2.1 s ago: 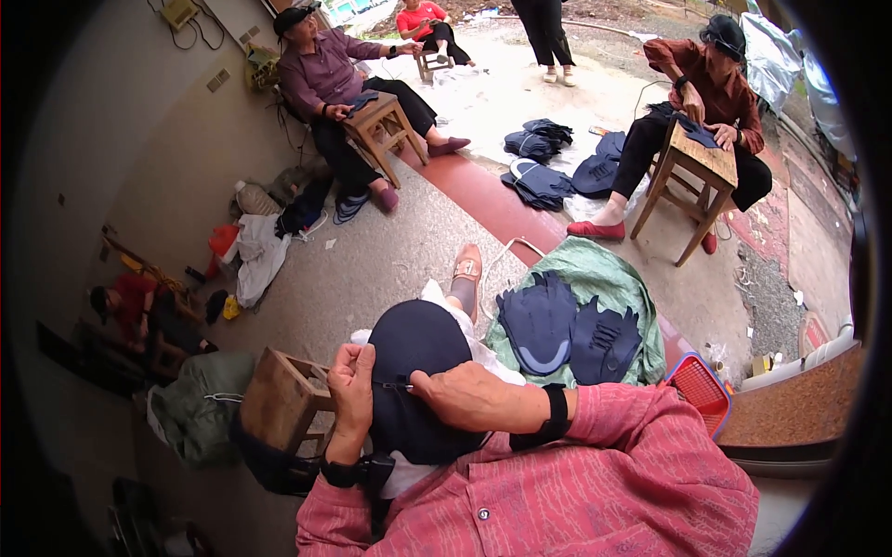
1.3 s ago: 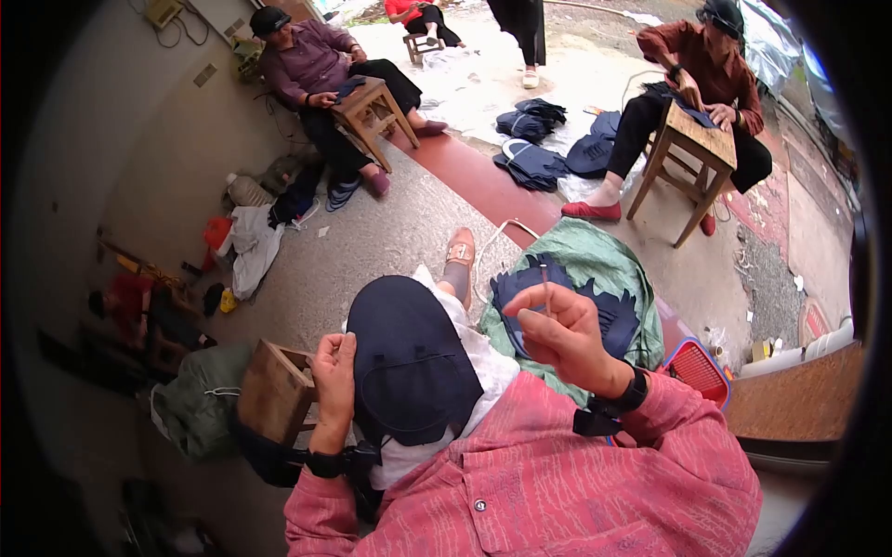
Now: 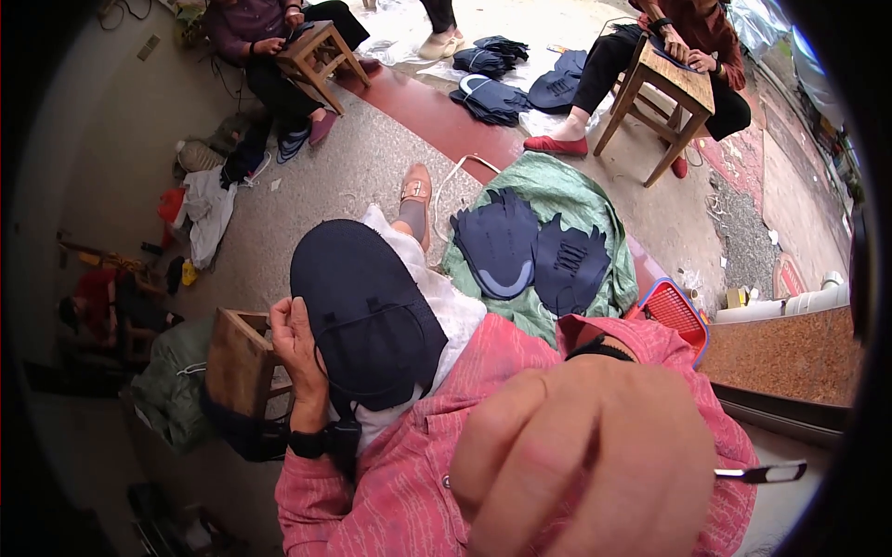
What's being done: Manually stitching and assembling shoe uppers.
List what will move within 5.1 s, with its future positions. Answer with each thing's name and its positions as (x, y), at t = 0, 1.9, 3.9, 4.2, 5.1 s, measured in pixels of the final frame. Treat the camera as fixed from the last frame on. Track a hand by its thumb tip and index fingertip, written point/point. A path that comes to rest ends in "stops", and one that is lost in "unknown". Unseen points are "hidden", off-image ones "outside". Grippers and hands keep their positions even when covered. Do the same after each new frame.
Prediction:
navy mesh shoe upper: (362, 315) (362, 323) (383, 335) (380, 314) (376, 308)
large metal lacing needle: (753, 475) (432, 247) hidden (401, 258) hidden
left hand: (294, 304)/(301, 305) (320, 345)/(309, 331) (335, 353)/(335, 315) (332, 337)/(326, 330) (360, 348)/(351, 341)
right hand: outside (417, 254)/(419, 262) (388, 250)/(384, 250) (393, 282)/(392, 271) (374, 296)/(367, 292)

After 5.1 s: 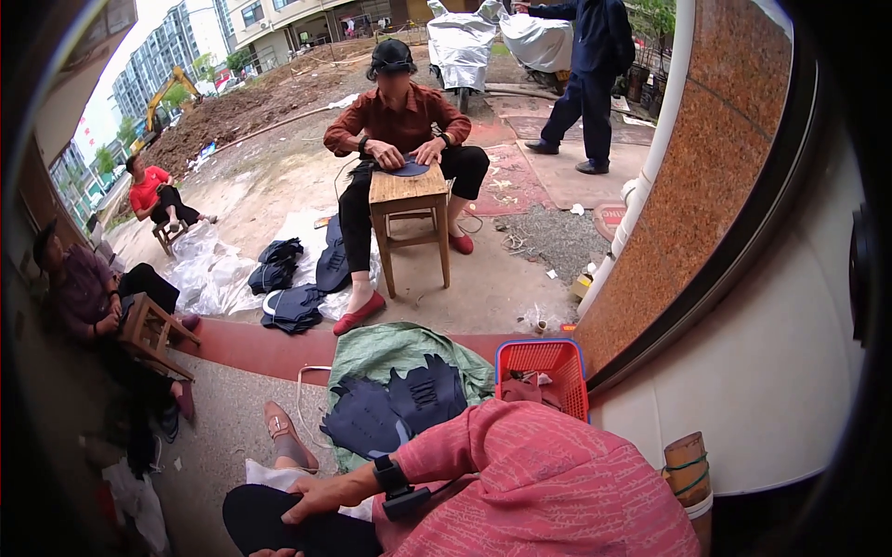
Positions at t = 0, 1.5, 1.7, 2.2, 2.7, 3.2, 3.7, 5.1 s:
left hand: (299, 556)/(290, 555) (281, 555)/(270, 555) (282, 554)/(270, 555) (282, 555)/(271, 555) (282, 555)/(272, 555) (282, 556)/(272, 555) (283, 556)/(272, 556) outside
right hand: (287, 520)/(284, 520) (336, 528)/(315, 525) (332, 527)/(313, 525) (318, 517)/(306, 524) (321, 519)/(311, 525) (322, 519)/(314, 526) (321, 519)/(315, 527) (328, 514)/(328, 526)

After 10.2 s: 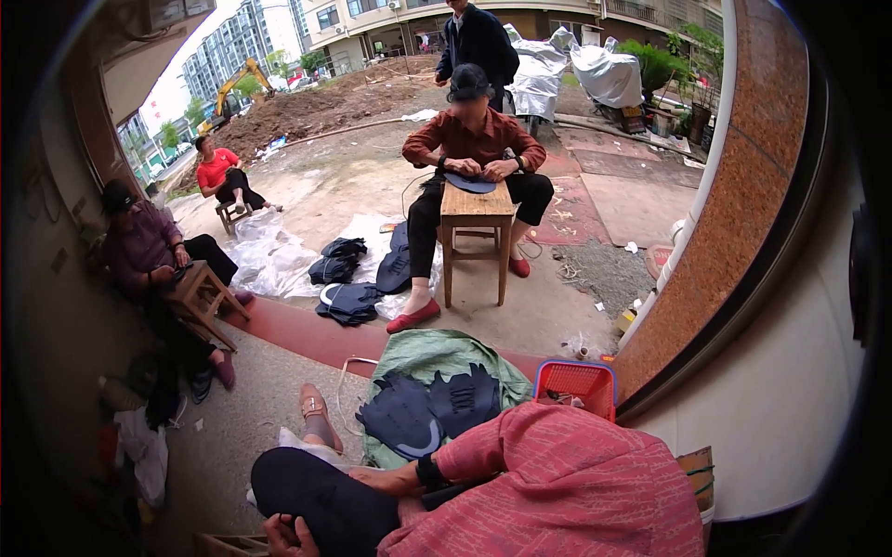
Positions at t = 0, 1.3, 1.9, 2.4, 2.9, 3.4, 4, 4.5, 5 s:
navy mesh shoe upper: (323, 500) (313, 509) (285, 525) (309, 513) (314, 521) (304, 520) (311, 521) (304, 521) (304, 518)
black shoelace: hidden (329, 514) (295, 528) (318, 510) (298, 519) (293, 526) (280, 506) (244, 507) (236, 509)
left hand: (298, 519)/(287, 517) outside/(295, 541) (230, 505)/(223, 492) (285, 526)/(272, 519) (273, 517)/(263, 518) outside/(283, 534) (256, 489)/(254, 483) (192, 466)/(211, 461) (177, 458)/(191, 460)
right hand: (348, 493)/(337, 499) (281, 456)/(286, 464) (351, 482)/(360, 489) (323, 476)/(327, 484) (341, 510)/(332, 509) (339, 502)/(332, 503) (343, 506)/(330, 507) (344, 506)/(334, 508) (341, 494)/(345, 492)

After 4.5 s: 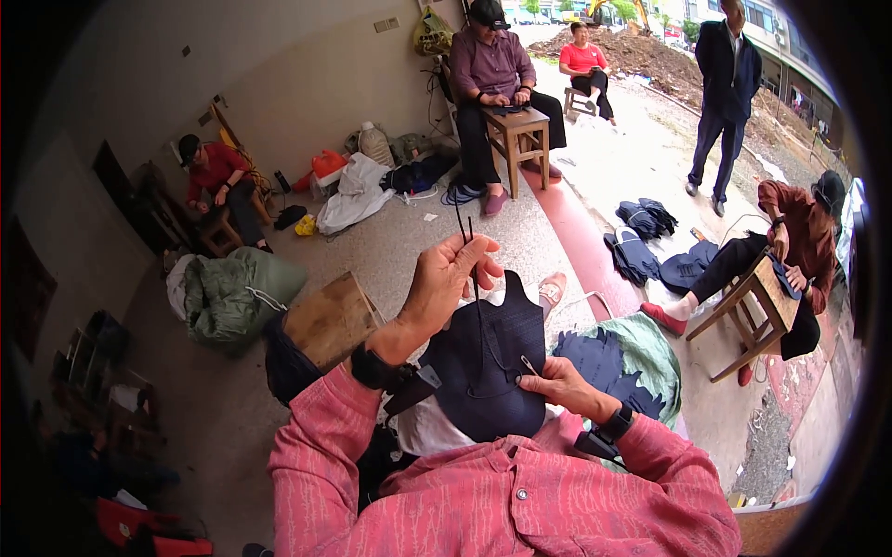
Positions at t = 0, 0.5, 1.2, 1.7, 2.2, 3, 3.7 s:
large metal lacing needle: (530, 366) (533, 362) (515, 311) (497, 261) (502, 251) (509, 247) (562, 290)
black shoelace: (479, 306) (472, 301) (471, 280) (489, 300) (495, 304) (499, 305) (498, 339)
left hand: (482, 240)/(495, 252) (474, 222)/(480, 234) (478, 238)/(478, 230) (495, 327)/(500, 309) (491, 326)/(498, 321) (502, 335)/(506, 330) (501, 332)/(501, 330)
right hand: (524, 381)/(513, 375) (530, 371)/(531, 372) (471, 304)/(468, 296) (486, 277)/(478, 280) (494, 261)/(480, 269) (502, 259)/(492, 266) (548, 306)/(545, 304)

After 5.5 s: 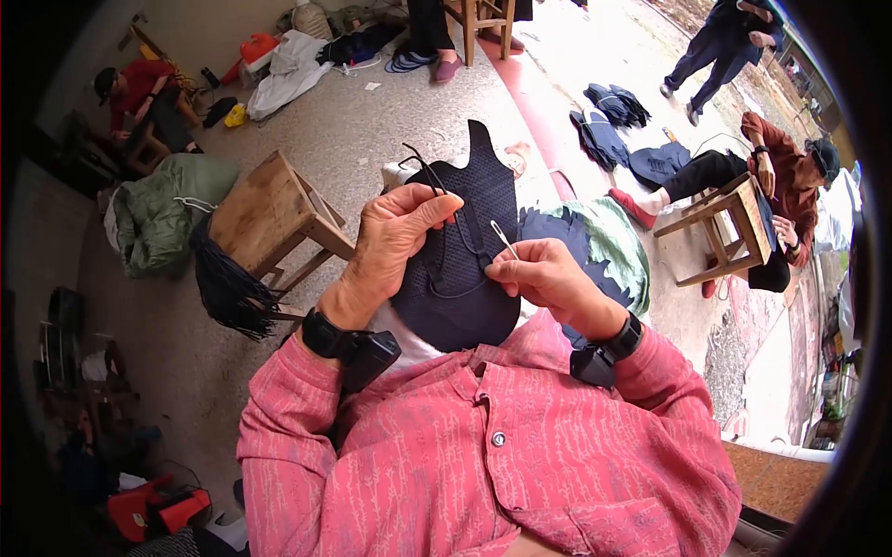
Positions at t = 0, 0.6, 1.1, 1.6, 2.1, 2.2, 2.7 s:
large metal lacing needle: (505, 241) (497, 208) (438, 245) (452, 210) (459, 295) (455, 302) (449, 276)
black shoelace: (459, 230) (456, 227) (441, 226) (438, 211) (456, 227) stops
right hand: (493, 268)/(496, 277) (488, 240)/(495, 240) (440, 260)/(455, 250) (448, 223)/(452, 220) (474, 295)/(471, 280) (472, 300)/(467, 286) (472, 280)/(463, 266)

